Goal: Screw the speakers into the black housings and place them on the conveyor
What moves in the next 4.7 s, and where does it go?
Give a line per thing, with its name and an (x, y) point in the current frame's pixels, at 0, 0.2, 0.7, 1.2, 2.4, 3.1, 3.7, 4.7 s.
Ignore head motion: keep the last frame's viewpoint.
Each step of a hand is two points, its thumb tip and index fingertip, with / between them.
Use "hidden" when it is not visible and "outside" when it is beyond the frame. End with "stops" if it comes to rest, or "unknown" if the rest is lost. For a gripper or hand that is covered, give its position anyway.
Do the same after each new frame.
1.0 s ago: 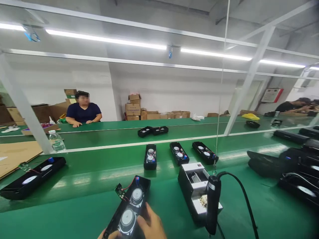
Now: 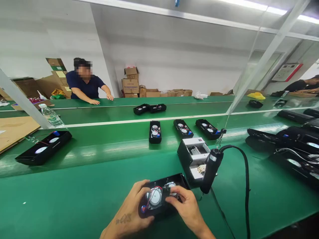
black speaker housing: (162, 195) (162, 196) (166, 196) (160, 185) (161, 184) (165, 198) (161, 188) (162, 189)
black electric screwdriver: (211, 171) (211, 171) (211, 171) (211, 171) (211, 171) (211, 171) (248, 160) (206, 173)
left hand: (147, 218)/(152, 194) (147, 218)/(152, 190) (149, 216)/(157, 207) (154, 202)/(151, 196) (154, 195)/(148, 187) (149, 212)/(154, 213) (150, 203)/(151, 203) (150, 204)/(152, 205)
right hand: (168, 198)/(165, 197) (165, 200)/(159, 205) (170, 206)/(166, 214) (163, 199)/(157, 191) (156, 197)/(155, 188) (208, 172)/(219, 163) (223, 154)/(230, 157) (184, 174)/(188, 170)

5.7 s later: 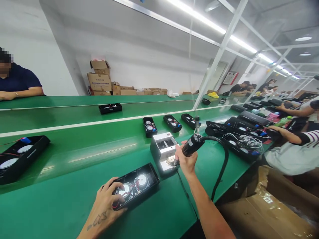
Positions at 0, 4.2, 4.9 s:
black speaker housing: (135, 187) (111, 134) (111, 134)
black speaker housing: (20, 157) (116, 200) (111, 197)
black electric screwdriver: (190, 147) (182, 160) (182, 160)
left hand: (121, 206)/(122, 205) (116, 208)/(115, 190) (104, 221)/(114, 193)
right hand: (177, 145)/(182, 144) (142, 169)/(133, 167) (131, 194)/(127, 203)

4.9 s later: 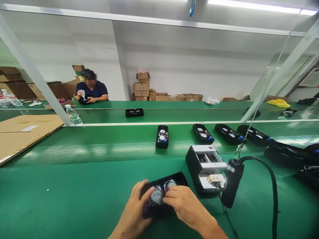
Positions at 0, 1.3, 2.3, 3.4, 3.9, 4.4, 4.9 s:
black speaker housing: (163, 195) (163, 181) (162, 182) (166, 190) stops
black electric screwdriver: (232, 183) (232, 183) (232, 183) (250, 171) (201, 182) (264, 175) (251, 171)
left hand: (142, 211)/(153, 190) (156, 195)/(150, 188) (156, 199)/(151, 191) (155, 200)/(156, 201) (160, 205)/(160, 203) (157, 202)/(158, 201) (156, 201)/(157, 201)
right hand: (167, 198)/(164, 205) (163, 191)/(157, 188) (164, 189)/(156, 186) (227, 163)/(234, 166) (177, 181)/(182, 173) (236, 163)/(248, 162) (225, 165)/(231, 161)

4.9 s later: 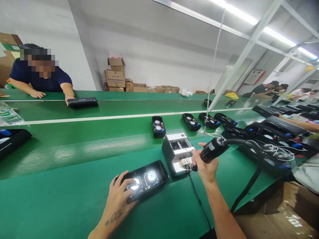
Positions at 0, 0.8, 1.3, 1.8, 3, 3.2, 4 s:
black speaker housing: (143, 181) (146, 182) (143, 180) (126, 183) (142, 178) (140, 180) (138, 175)
black electric screwdriver: (210, 151) (220, 145) (197, 162) (146, 170) (215, 152) (206, 150) (172, 159)
left hand: (133, 195)/(134, 195) (132, 193)/(131, 192) (135, 196)/(135, 195) (140, 196)/(142, 193) (139, 199)/(139, 184) (147, 197)/(146, 187) (148, 194)/(146, 194)
right hand: (192, 149)/(197, 145) (201, 144)/(207, 142) (178, 163)/(182, 156) (135, 178)/(140, 169) (197, 147)/(204, 146) (189, 151)/(195, 149) (157, 169)/(162, 163)

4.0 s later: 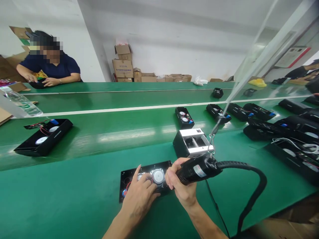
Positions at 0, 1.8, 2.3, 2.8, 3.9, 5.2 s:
black speaker housing: (149, 181) (145, 132) stops
black speaker housing: (44, 137) (44, 137) (77, 152) (110, 168) (147, 184) (149, 185)
black electric screwdriver: (195, 170) hidden (220, 166) stops
left hand: (159, 192)/(156, 191) (77, 151)/(77, 142) unknown

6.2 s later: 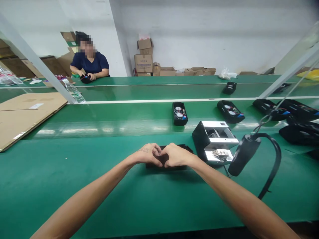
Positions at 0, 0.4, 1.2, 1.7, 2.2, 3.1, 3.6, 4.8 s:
black electric screwdriver: (244, 154) (244, 154) (244, 154) (244, 154) (244, 154) (282, 147) (205, 149) (184, 160)
left hand: (161, 167)/(159, 156) (161, 167)/(160, 156) (161, 167)/(158, 157) (161, 168)/(159, 156) (160, 175)/(158, 169) (161, 171)/(161, 171) (165, 174)/(167, 172) (163, 169)/(167, 165)
right hand: (166, 167)/(162, 163) (165, 167)/(163, 162) (165, 166)/(165, 163) (166, 166)/(166, 164) (171, 168)/(164, 161) (248, 139)/(259, 139) (179, 152)/(185, 144) (167, 161)/(172, 157)

